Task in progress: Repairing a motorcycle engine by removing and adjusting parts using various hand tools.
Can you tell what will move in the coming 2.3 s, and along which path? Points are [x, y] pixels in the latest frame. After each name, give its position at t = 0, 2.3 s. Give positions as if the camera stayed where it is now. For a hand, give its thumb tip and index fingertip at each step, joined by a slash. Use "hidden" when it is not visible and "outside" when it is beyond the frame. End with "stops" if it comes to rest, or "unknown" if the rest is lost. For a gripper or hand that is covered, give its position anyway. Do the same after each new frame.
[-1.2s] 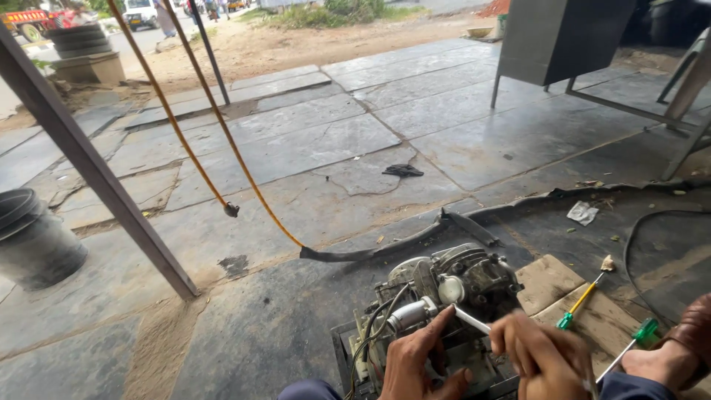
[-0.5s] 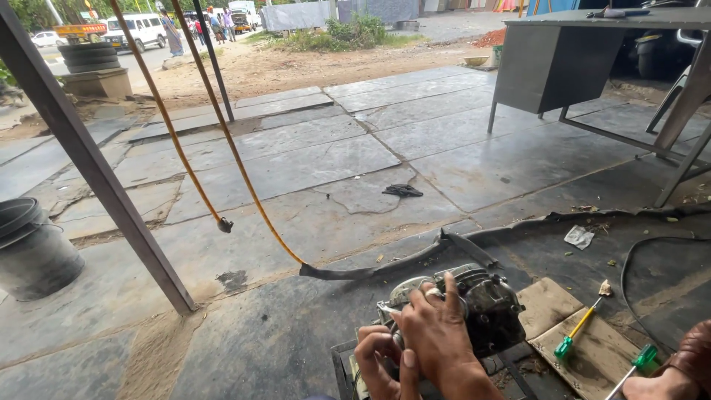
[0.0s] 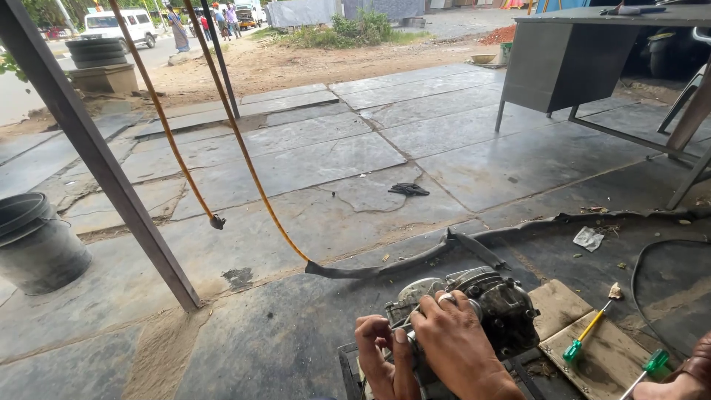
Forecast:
left hand: [399, 329]/[389, 325] [443, 317]/[446, 299]
right hand: [436, 336]/[424, 323] [580, 385]/[568, 374]

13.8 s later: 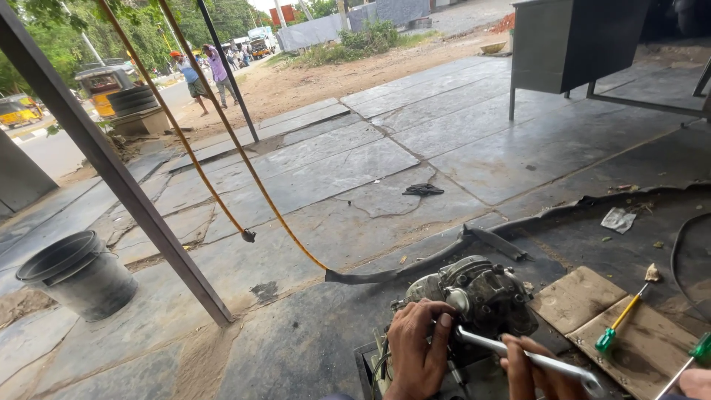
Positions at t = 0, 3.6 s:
silver metal wrench: [528, 357] [500, 309]
left hand: [448, 312]/[450, 313] [438, 287]/[446, 292]
right hand: [517, 355]/[525, 341] [537, 309]/[524, 316]

